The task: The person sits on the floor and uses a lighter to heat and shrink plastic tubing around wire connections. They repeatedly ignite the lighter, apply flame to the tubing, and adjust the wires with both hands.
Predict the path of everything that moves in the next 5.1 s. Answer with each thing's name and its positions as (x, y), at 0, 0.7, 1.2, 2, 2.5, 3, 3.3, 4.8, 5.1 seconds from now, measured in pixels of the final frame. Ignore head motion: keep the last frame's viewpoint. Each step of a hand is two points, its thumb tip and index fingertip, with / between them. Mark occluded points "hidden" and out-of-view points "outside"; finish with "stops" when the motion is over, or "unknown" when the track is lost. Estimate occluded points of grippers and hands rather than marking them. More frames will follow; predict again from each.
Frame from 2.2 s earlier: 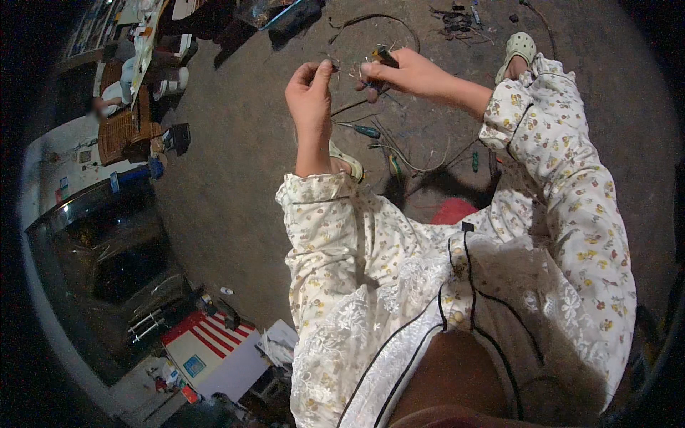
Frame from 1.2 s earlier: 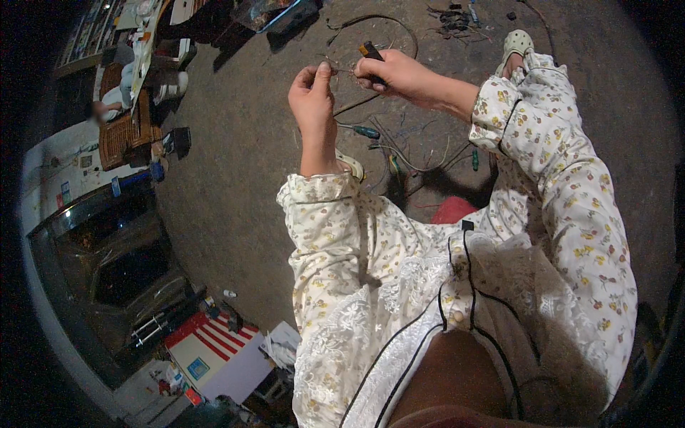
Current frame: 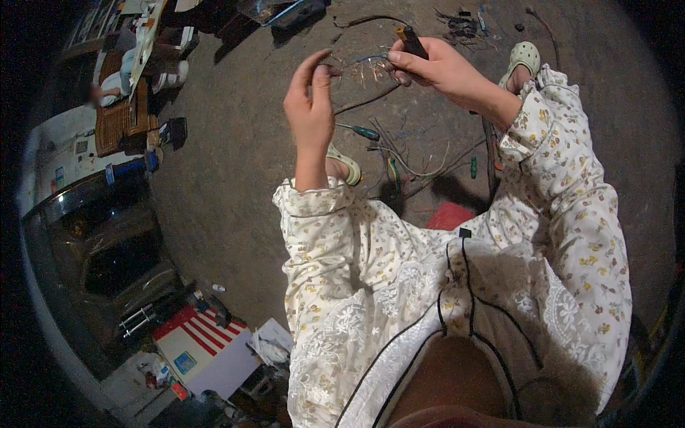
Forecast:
black and yellow lighter: (412, 44) (434, 26) (442, 18) (428, 32) (418, 40) (424, 38) (425, 38) (425, 29) (424, 32)
thin blue wire: (366, 60) (370, 53) (396, 55) (377, 44) (387, 42) (395, 40) stops
left hand: (327, 66)/(330, 58) (353, 72)/(362, 71) (382, 77)/(389, 79) (361, 69)/(365, 71) (370, 67)/(373, 70) (378, 66)/(380, 68) (375, 64)/(379, 68) (379, 68)/(383, 72) unknown
right hand: (391, 55)/(391, 65) (403, 41)/(387, 39) (411, 34)/(413, 32) (423, 11)/(423, 44) (419, 22)/(417, 52) (428, 20)/(419, 52) (430, 18)/(416, 48) (434, 13)/(417, 44) (432, 16)/(417, 42)

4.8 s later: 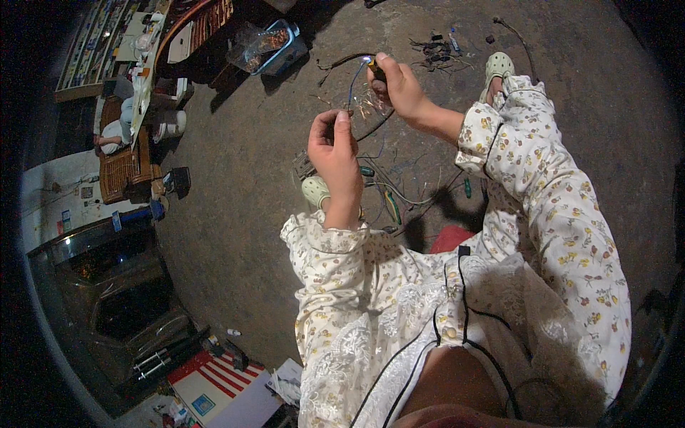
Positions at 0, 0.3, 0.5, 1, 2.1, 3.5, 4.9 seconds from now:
black and yellow lighter: (377, 71) (377, 73) (378, 70) (373, 88) (368, 101) (365, 122) (344, 114)
thin blue wire: (352, 85) (353, 85) (354, 85) (358, 85) (358, 84) (350, 138) (320, 128)
right hand: (381, 54)/(373, 85) (380, 57)/(373, 83) (382, 54)/(374, 81) (375, 70)/(376, 98) (368, 86)/(374, 114) (360, 146)/(363, 145) (331, 130)/(332, 128)

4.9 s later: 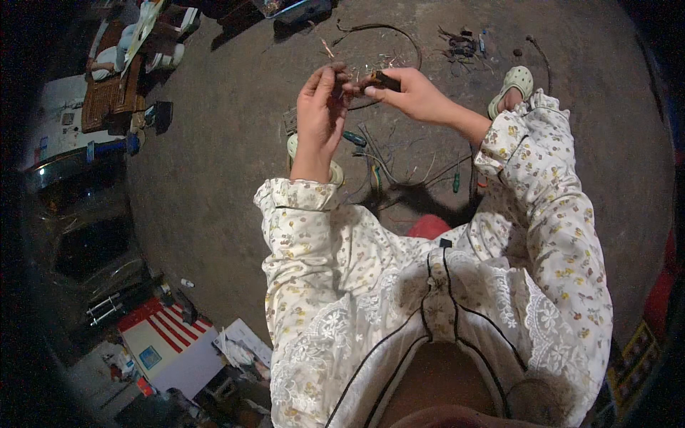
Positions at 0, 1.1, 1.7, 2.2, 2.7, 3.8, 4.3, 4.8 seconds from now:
black and yellow lighter: (385, 80) (398, 92) (426, 49) (409, 65) (421, 55) (431, 43) (430, 43) (435, 40)
thin blue wire: (356, 87) (364, 108) (367, 70) (375, 59) (409, 47) (420, 38) stops
left hand: (324, 73)/(336, 68) (241, 91)/(244, 90) (334, 92)/(340, 95) (360, 78)/(364, 80) (385, 79)/(389, 79) (397, 78)/(401, 80) stops
right hand: (368, 92)/(366, 91) (383, 106)/(379, 119) (410, 52)/(414, 67) (408, 46)/(407, 79) (427, 38)/(420, 67) (442, 32)/(428, 56) (441, 34)/(432, 56) (445, 29)/(431, 51)

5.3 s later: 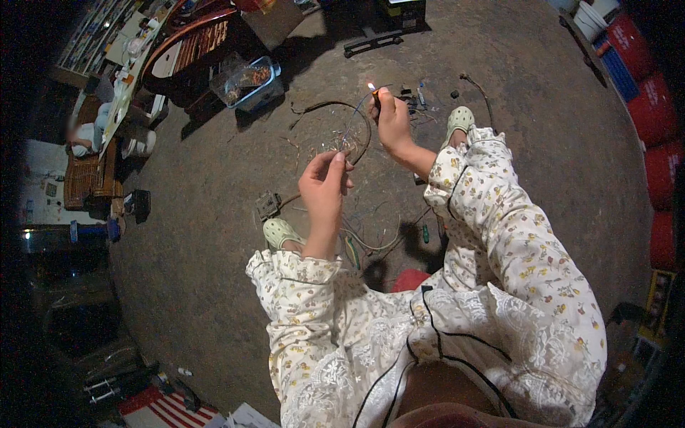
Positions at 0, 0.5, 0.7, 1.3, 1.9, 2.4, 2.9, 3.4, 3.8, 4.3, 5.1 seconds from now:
black and yellow lighter: (377, 101) (385, 95) (386, 95) (374, 103) (359, 116) (357, 118) (357, 118) (357, 118) (364, 103) (347, 132) (336, 138)
thin blue wire: (354, 112) (351, 111) (350, 111) (353, 112) (350, 114) (349, 114) (348, 114) (347, 114) (333, 120) (337, 145) (312, 150)
left hand: (338, 155)/(344, 155) (333, 156)/(339, 156) (331, 157)/(336, 155) (336, 156)/(343, 156) (338, 152)/(343, 152) (337, 151)/(342, 152) (337, 150)/(342, 151) (335, 150)/(341, 150) (322, 154)/(328, 154) (328, 157)/(331, 162) (287, 140)/(288, 158)
right hand: (383, 89)/(372, 111) (394, 84)/(379, 106) (394, 84)/(381, 106) (381, 92)/(374, 116) (364, 107)/(363, 127) (363, 109)/(363, 132) (363, 109)/(363, 131) (363, 106)/(360, 132) (352, 109)/(356, 98) (350, 140)/(350, 128) (327, 156)/(336, 164)

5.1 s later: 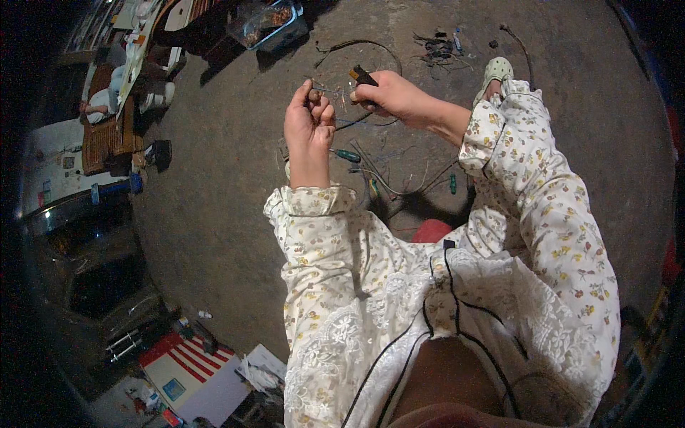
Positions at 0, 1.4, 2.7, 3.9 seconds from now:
black and yellow lighter: (363, 78) (367, 83) (378, 112) (389, 68)
thin blue wire: (335, 91) (341, 96) (341, 129) (365, 91)
left hand: (308, 80)/(308, 99) (320, 84)/(320, 104) (301, 109)/(302, 121) (357, 105)/(371, 106)
right hand: (352, 97)/(363, 106) (356, 101)/(364, 108) (368, 126)/(377, 135) (369, 76)/(373, 83)

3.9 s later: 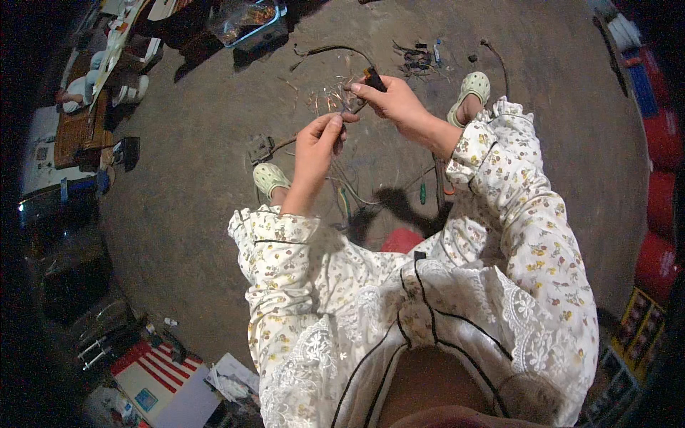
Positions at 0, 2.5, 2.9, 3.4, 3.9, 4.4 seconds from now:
black and yellow lighter: (374, 80) hidden (609, 313) (348, 90) (346, 86) (343, 85)
thin blue wire: (347, 103) (293, 105) (299, 94) (310, 80) (328, 79) (327, 79)
left hand: (338, 117)/(352, 119) (295, 109)/(306, 111) (297, 110)/(304, 107) (298, 101)/(299, 103) (310, 104)/(309, 106) (312, 103)/(310, 103)

